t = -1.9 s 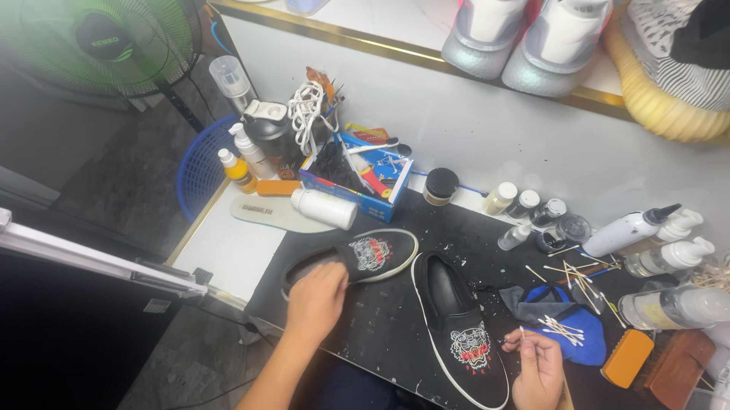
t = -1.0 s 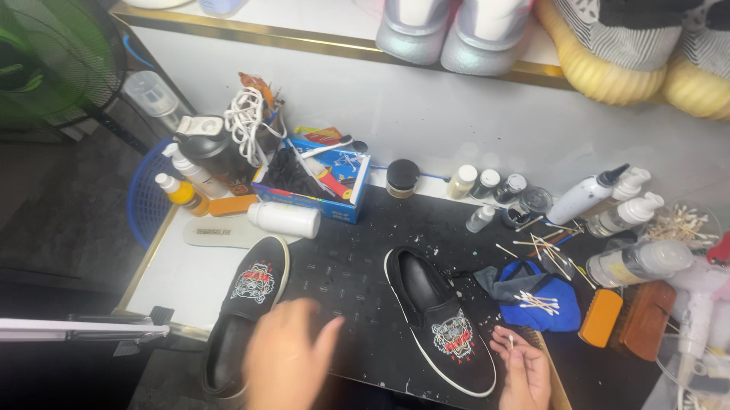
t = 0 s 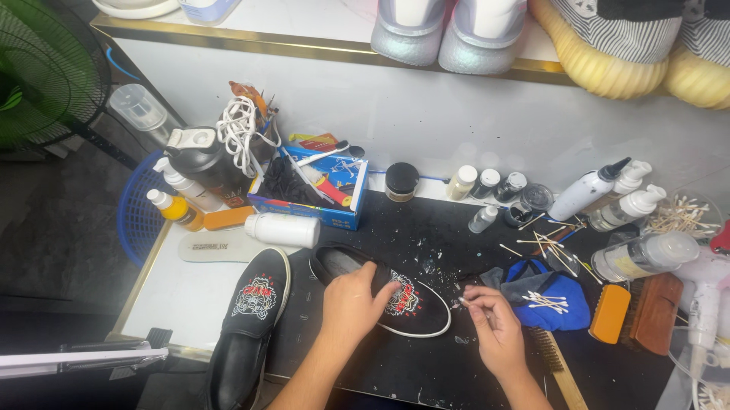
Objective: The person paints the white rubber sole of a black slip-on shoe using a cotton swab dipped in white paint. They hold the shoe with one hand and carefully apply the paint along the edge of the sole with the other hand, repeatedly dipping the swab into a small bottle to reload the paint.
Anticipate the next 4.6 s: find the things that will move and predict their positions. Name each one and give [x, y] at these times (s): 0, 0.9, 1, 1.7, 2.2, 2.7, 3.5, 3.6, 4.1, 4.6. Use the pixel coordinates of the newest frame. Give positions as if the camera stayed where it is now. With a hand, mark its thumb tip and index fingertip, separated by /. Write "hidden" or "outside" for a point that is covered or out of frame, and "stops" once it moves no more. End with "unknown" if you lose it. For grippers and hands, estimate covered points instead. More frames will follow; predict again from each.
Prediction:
black slip-on shoe with tiger embroidery: [379, 292] [367, 280] [368, 282] [376, 277] [380, 278] [380, 276] [383, 275] [384, 275] [382, 270] [392, 266]
wooden cotton swab: [465, 303] [472, 284] [474, 278] [465, 271] [457, 274] [459, 275] [552, 257] [563, 245] hidden hidden
wooden cotton swab: hidden hidden hidden hidden hidden hidden hidden hidden [560, 288] [537, 268]
left hand: [399, 284]/[373, 277] [401, 307]/[403, 257] [404, 304]/[401, 264] [407, 306]/[409, 264] [408, 311]/[414, 271] [406, 311]/[412, 271] [410, 310]/[415, 268] [410, 311]/[415, 267] [410, 308]/[416, 264] [464, 279]/[463, 255]
right hand: [473, 306]/[469, 304] [468, 287]/[475, 284] [471, 280]/[476, 275] [463, 274]/[463, 268] [454, 277]/[453, 273] [452, 277]/[455, 274] [549, 256]/[552, 253] [559, 243]/[565, 242] [564, 293]/[565, 281] [534, 282]/[537, 275]

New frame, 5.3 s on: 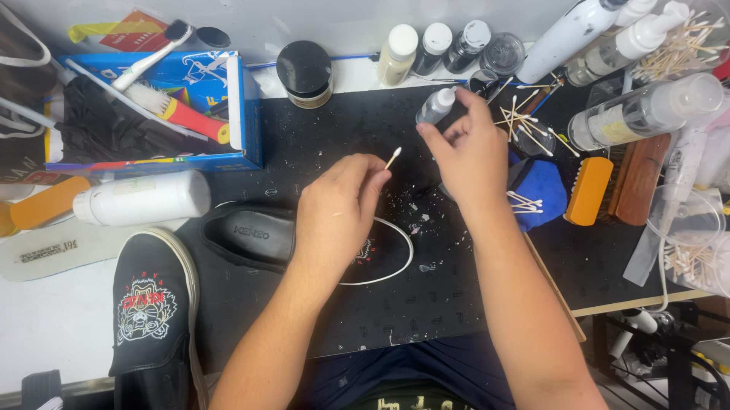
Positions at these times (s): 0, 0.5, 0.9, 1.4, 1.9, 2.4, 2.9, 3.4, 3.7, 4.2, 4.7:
wooden cotton swab: [389, 163] [391, 170] [389, 168] [389, 169] [389, 168] [390, 163] [399, 174] [434, 187] [436, 209] [416, 206] [398, 213]
small clear dropper bottle: [436, 108] [454, 168] [444, 172] [442, 171] [446, 169] [434, 115] [420, 119] stops
left hand: [384, 173]/[377, 167] [391, 182]/[369, 178] [388, 181]/[364, 181] [390, 180]/[365, 181] [390, 180]/[367, 182] [385, 173]/[364, 177] [403, 174]/[380, 183] [396, 205]/[370, 199] [366, 269]/[347, 213] [366, 274]/[350, 237] [366, 275]/[351, 238]
right hand: [425, 128]/[453, 101] [448, 186]/[460, 150] [438, 190]/[445, 152] [440, 189]/[446, 149] [440, 186]/[447, 147] [423, 133]/[441, 103] [417, 196]/[429, 184] [431, 196]/[444, 191] [447, 205]/[452, 197] [417, 209]/[422, 192] [394, 227]/[392, 218]

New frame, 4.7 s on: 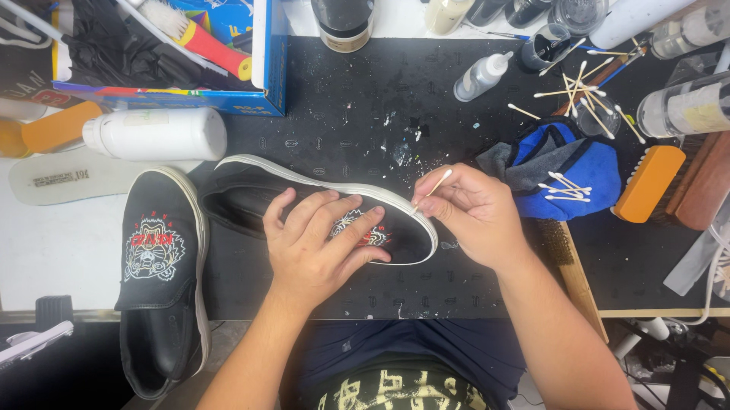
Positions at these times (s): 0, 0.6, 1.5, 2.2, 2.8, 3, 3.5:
wooden cotton swab: [432, 190] [434, 194] [446, 204] [452, 203] stops
right hand: [425, 205]/[424, 195] [425, 207]/[426, 198] [435, 215]/[438, 209] [439, 214]/[444, 207] stops

